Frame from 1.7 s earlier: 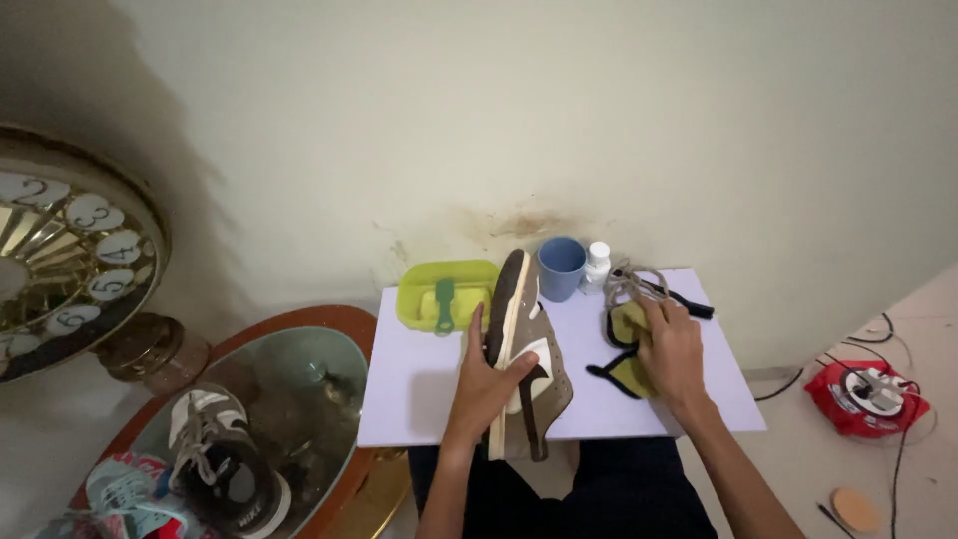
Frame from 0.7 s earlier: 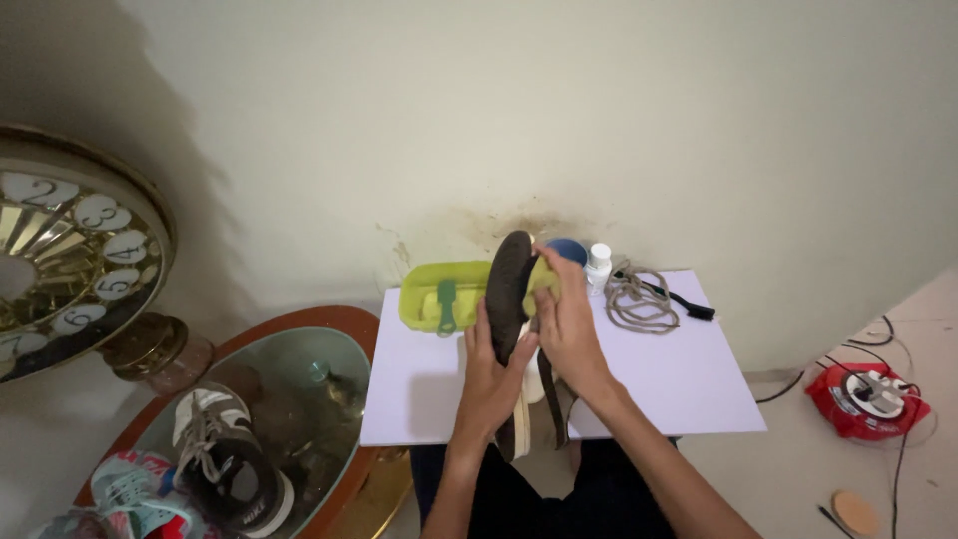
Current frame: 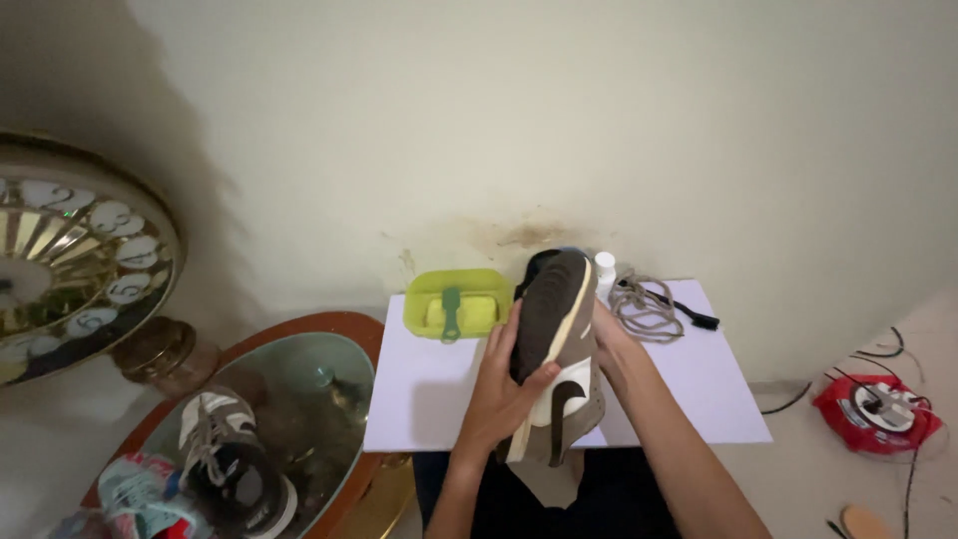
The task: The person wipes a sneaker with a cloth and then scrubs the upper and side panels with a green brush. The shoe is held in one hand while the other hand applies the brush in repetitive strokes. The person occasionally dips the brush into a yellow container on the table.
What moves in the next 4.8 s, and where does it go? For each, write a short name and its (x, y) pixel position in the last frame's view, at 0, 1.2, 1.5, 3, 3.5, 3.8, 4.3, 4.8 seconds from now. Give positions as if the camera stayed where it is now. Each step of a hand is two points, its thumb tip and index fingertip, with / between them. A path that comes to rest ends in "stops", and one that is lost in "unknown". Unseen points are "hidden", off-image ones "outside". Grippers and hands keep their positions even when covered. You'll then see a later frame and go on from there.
brown and white sneaker: (557, 359) (500, 386) (500, 390) (542, 394) (540, 392) (546, 392) (529, 388) (510, 364)
yellow-green cloth with black trim: (536, 269) (560, 328) (567, 324) (595, 313) (547, 321) (581, 289) (614, 337) (634, 335)
left hand: (557, 360)/(519, 298) (470, 336)/(490, 335) (475, 352)/(495, 342) (521, 365)/(523, 342) (529, 358)/(513, 320) (534, 367)/(520, 327) (483, 364)/(527, 359) (451, 353)/(508, 322)
right hand: (549, 283)/(538, 300) (561, 325)/(546, 308) (573, 317)/(552, 296) (599, 298)/(590, 288) (558, 317)/(546, 298) (587, 282)/(580, 263) (634, 311)/(610, 297) (563, 333)/(545, 316)

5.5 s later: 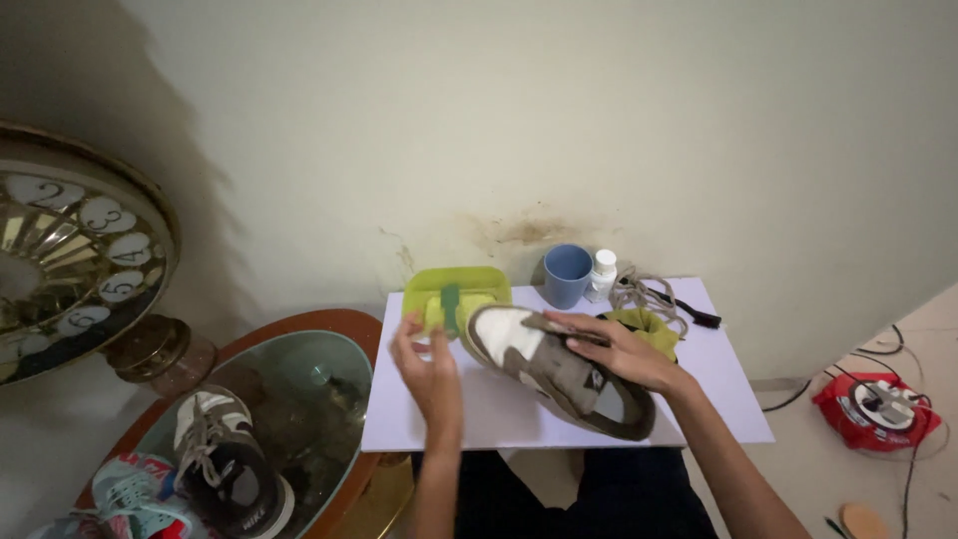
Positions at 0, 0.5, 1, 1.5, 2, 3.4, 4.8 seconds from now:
brown and white sneaker: (558, 371) (565, 392) (557, 392) (564, 390) stops
green brush: (451, 308) (450, 302) (452, 301) (487, 385) (493, 361) (504, 402) (499, 412)
left hand: (449, 330)/(421, 314) (459, 326)/(450, 306) (438, 315)/(439, 305) (479, 412)/(480, 378) (496, 387)/(487, 358) (510, 441)/(505, 418) (495, 448)/(496, 419)
right hand: (563, 340)/(544, 313) (558, 365)/(541, 347) (531, 396)/(532, 352) (518, 394)/(529, 357) (518, 386)/(532, 366) (528, 364)/(542, 357) (521, 366)/(541, 356)

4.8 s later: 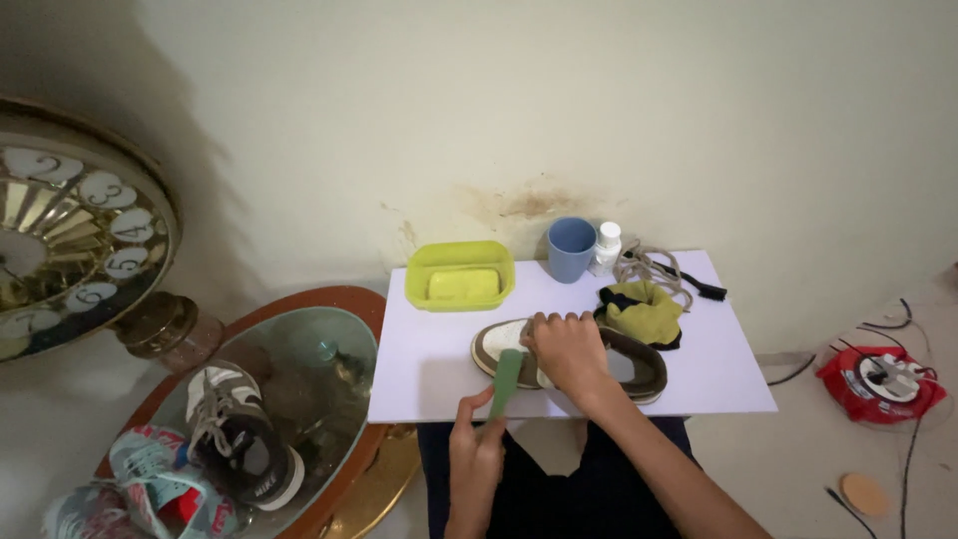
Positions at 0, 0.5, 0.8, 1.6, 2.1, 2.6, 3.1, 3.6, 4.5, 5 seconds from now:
green brush: (504, 385) (489, 361) (509, 332) (506, 343) (490, 336) (496, 347) (492, 375) (492, 382) (500, 343) (494, 377)
left hand: (501, 419)/(501, 392) (473, 382)/(481, 360) (501, 351)/(510, 330) (501, 363)/(501, 341) (486, 358)/(484, 338) (494, 364)/(493, 345) (478, 402)/(487, 379) (480, 407)/(485, 384) (498, 362)/(496, 345) (484, 401)/(491, 380)

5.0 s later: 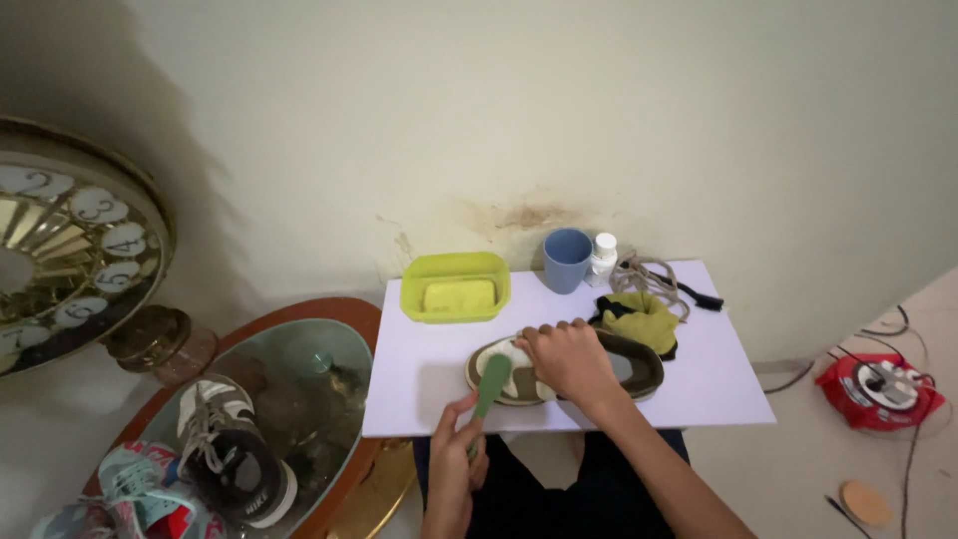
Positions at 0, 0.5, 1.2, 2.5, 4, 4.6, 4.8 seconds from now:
green brush: (488, 389) (493, 363) (493, 390) (509, 394) (498, 373) (500, 368) (502, 397)
left hand: (477, 414)/(485, 392) (488, 386)/(488, 369) (490, 419)/(491, 397) (519, 425)/(492, 377) (495, 399)/(480, 358) (504, 387)/(483, 353) (503, 424)/(485, 383)
right hand: (520, 341)/(537, 345) (521, 342)/(534, 341) (521, 340)/(539, 346) (520, 339)/(539, 345) (520, 338)/(539, 346) (516, 363)/(531, 337) (514, 378)/(522, 344)

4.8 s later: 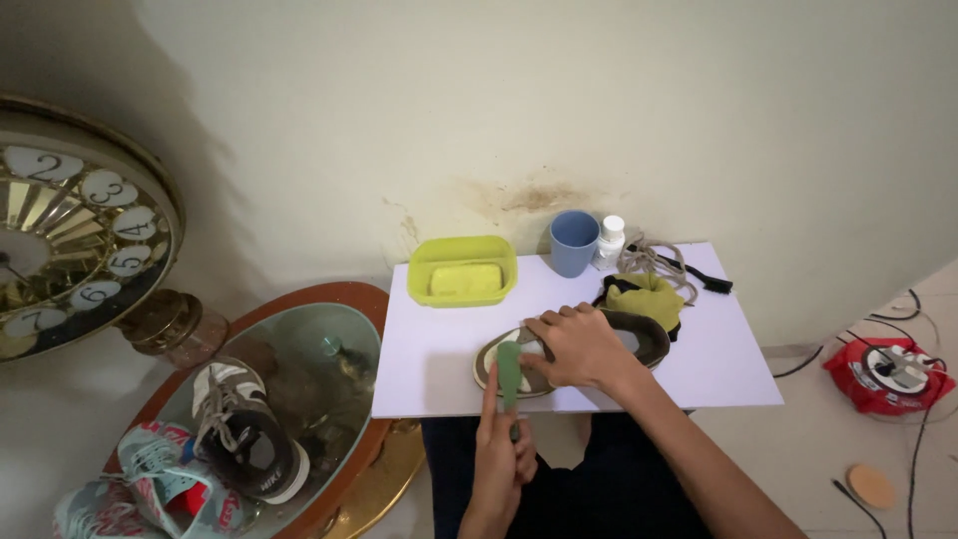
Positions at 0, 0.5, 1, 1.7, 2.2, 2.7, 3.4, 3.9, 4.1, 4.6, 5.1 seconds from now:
green brush: (509, 377) (506, 334) (512, 336) (519, 332) (515, 357) (516, 349) (514, 362) (507, 343) (508, 355) (494, 358) (492, 334)
left hand: (510, 404)/(492, 364) (504, 344)/(496, 317) (504, 349)/(499, 323) (518, 359)/(509, 322) (515, 384)/(506, 345) (518, 378)/(508, 337) (518, 391)/(505, 353) (510, 365)/(500, 331) (505, 378)/(499, 342) (496, 375)/(489, 338) (496, 352)/(483, 316)
right hand: (521, 360)/(529, 326) (526, 346)/(531, 303) (535, 336)/(529, 306) (535, 331)/(532, 298) (532, 329)/(532, 293) (533, 331)/(532, 295) (534, 331)/(533, 294) (532, 333)/(531, 296) (534, 333)/(531, 296) (531, 321)/(536, 310) (520, 317)/(532, 304)

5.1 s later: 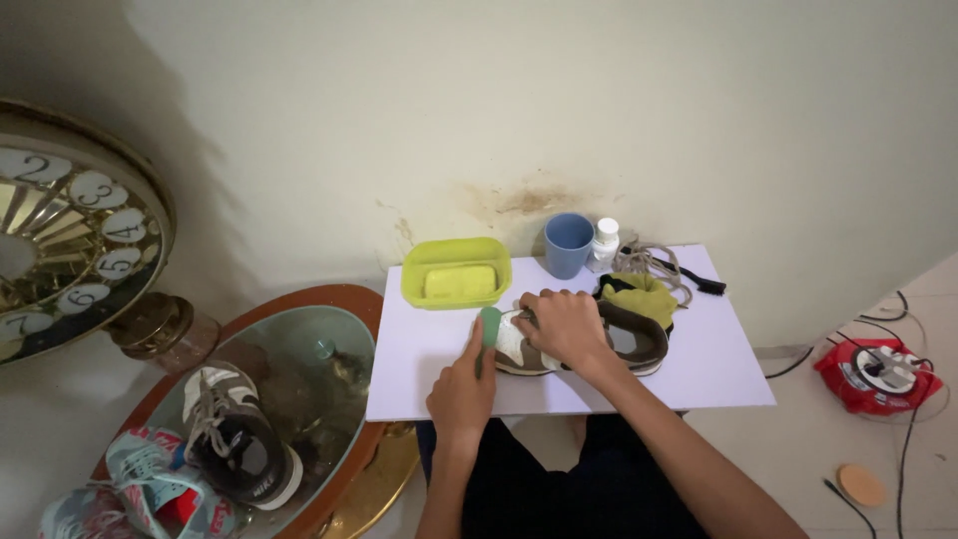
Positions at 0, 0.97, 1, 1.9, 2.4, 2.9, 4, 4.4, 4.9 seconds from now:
green brush: (486, 335) (505, 362) (499, 359) (470, 332) (504, 351) (512, 353) (458, 335) (474, 344) (465, 336)
left hand: (491, 354)/(478, 317) (505, 381)/(494, 343) (501, 377)/(490, 340) (456, 340)/(471, 326) (498, 342)/(501, 343) (503, 342)/(495, 328) (444, 317)/(436, 310) (466, 321)/(459, 313) (455, 317)/(451, 309)

